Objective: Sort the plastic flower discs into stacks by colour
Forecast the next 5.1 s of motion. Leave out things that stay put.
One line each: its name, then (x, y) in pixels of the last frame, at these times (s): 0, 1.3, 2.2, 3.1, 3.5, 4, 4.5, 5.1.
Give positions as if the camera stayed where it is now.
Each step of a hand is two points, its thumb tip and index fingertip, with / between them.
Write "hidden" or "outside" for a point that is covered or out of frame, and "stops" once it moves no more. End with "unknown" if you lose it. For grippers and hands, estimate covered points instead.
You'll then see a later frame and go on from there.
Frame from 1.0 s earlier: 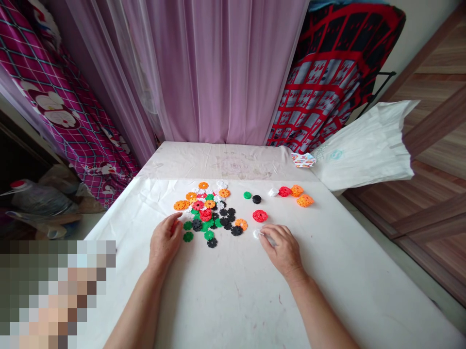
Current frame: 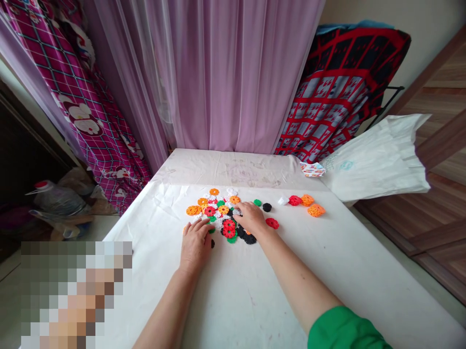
white flower disc: (236, 212) (270, 240) hidden hidden hidden hidden hidden hidden
left hand: (206, 232)/(215, 229) (203, 224)/(205, 222) (183, 217)/(189, 218) stops
right hand: (236, 216)/(234, 211) (273, 243)/(269, 236) (223, 220)/(216, 211) (232, 220)/(230, 217) (238, 220)/(235, 217) (275, 241)/(273, 239) (275, 239)/(272, 237) (247, 216)/(247, 212)

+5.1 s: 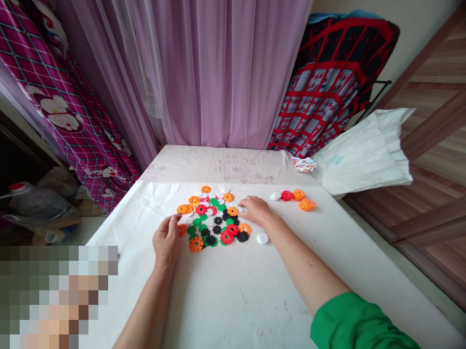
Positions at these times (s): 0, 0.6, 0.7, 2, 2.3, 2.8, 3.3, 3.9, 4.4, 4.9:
stack of white flower discs: (263, 238) (263, 238) (263, 238) (263, 238) (263, 238) (263, 238) (263, 238) (276, 234) (279, 205) (277, 202)
white flower disc: (241, 209) (265, 231) (265, 234) hidden (262, 238) hidden hidden hidden hidden hidden
right hand: (240, 213)/(239, 209) (265, 236)/(264, 230) (268, 240)/(265, 233) (229, 206)/(235, 202) (245, 203)/(246, 202) (268, 238)/(263, 230) (265, 243)/(262, 231) (274, 237)/(276, 228) (277, 207)/(281, 202) (276, 206)/(281, 198)

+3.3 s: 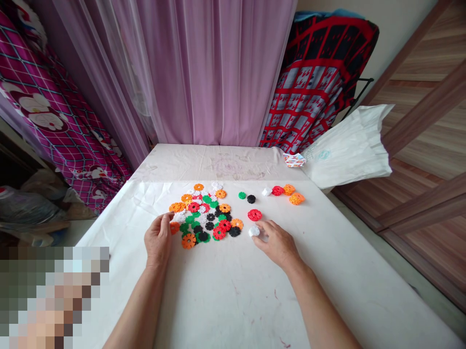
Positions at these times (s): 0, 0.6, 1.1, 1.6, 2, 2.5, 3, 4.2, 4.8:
stack of white flower discs: (253, 232) (267, 227) (271, 199) stops
stack of red flower discs: (254, 215) (254, 215) (254, 215) (254, 215) (254, 215) (254, 214) (280, 208) (282, 203) (281, 199)
left hand: (167, 215)/(173, 216) (167, 216)/(172, 216) (168, 215)/(173, 216) (168, 215)/(173, 215) (169, 218)/(174, 217) (167, 235)/(171, 234) stops
right hand: (257, 236)/(254, 225) (266, 230)/(268, 222) (269, 202)/(272, 197) (267, 200)/(273, 193) (259, 218)/(262, 207) (250, 218)/(247, 208) (276, 208)/(278, 205) (291, 219)/(286, 214) (287, 210)/(280, 207)

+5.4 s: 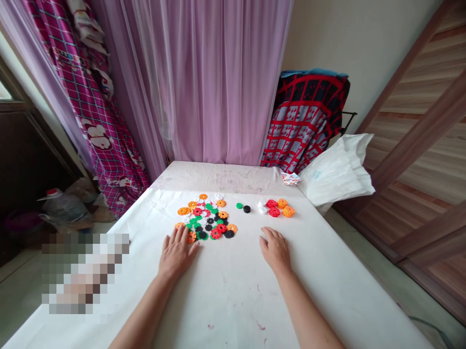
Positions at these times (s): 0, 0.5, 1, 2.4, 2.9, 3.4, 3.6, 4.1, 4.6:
small red flower disc: hidden hidden hidden (239, 223) (239, 223) (239, 223) (239, 223) (242, 220) (246, 217)
left hand: (196, 241)/(189, 228) (202, 234)/(198, 219) (220, 221)/(216, 209) (196, 242)/(192, 228) (191, 249)/(186, 233) (169, 239)/(170, 233) stops
right hand: (263, 237)/(261, 229) (217, 241)/(216, 225) (232, 231)/(232, 225) (243, 233)/(237, 229) (247, 237)/(243, 238) (246, 237)/(241, 236) (247, 232)/(244, 232) (242, 223)/(241, 221) (245, 238)/(242, 231)

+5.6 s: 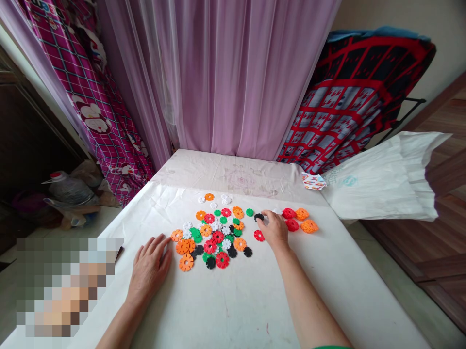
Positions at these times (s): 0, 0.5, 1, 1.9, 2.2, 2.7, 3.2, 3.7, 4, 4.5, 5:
black flower disc: (248, 252) (248, 252) (248, 249) (256, 224) (258, 217) (259, 217) (259, 217) (259, 217) hidden hidden hidden
black flower disc: (232, 252) (232, 252) (232, 252) (232, 252) (232, 252) (232, 252) (232, 252) (257, 230) (260, 216) stops
right hand: (260, 217)/(260, 214) (254, 254)/(252, 251) (251, 252)/(250, 243) (259, 229)/(254, 227) (259, 225)/(254, 224) (251, 243)/(245, 242) (236, 255)/(233, 249) (257, 232)/(260, 229) (261, 216)/(264, 214) (243, 242)/(238, 243) (230, 248)/(229, 244)

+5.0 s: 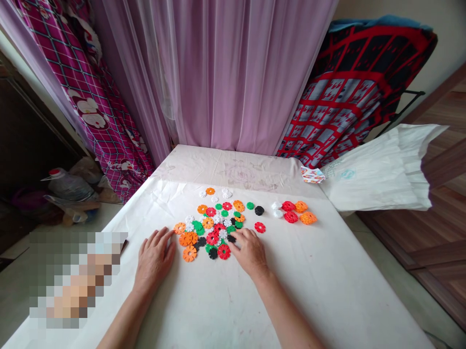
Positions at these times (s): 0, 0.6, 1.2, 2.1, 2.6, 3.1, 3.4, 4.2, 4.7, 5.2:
black flower disc: (231, 238) (251, 225) (260, 210) (259, 211) (259, 211) (259, 211) hidden hidden hidden hidden
black flower disc: (213, 253) (213, 253) (213, 253) (213, 253) (218, 259) (235, 236) (261, 208) stops
orange flower disc: (241, 235) (241, 235) (241, 235) (241, 235) (241, 235) (241, 235) (241, 235) (242, 234) (250, 241) (254, 239)
large red flower disc: (224, 251) (224, 251) (224, 251) (224, 251) (224, 251) (224, 251) (224, 251) (224, 251) (224, 251) (237, 256)
right hand: (231, 241)/(230, 236) (250, 228)/(252, 221) (263, 210)/(265, 206) (221, 255)/(220, 248) (215, 263)/(214, 254) (237, 237)/(234, 232) (263, 208)/(262, 207) (245, 239)/(243, 232) (251, 243)/(250, 238) (236, 256)/(236, 253)

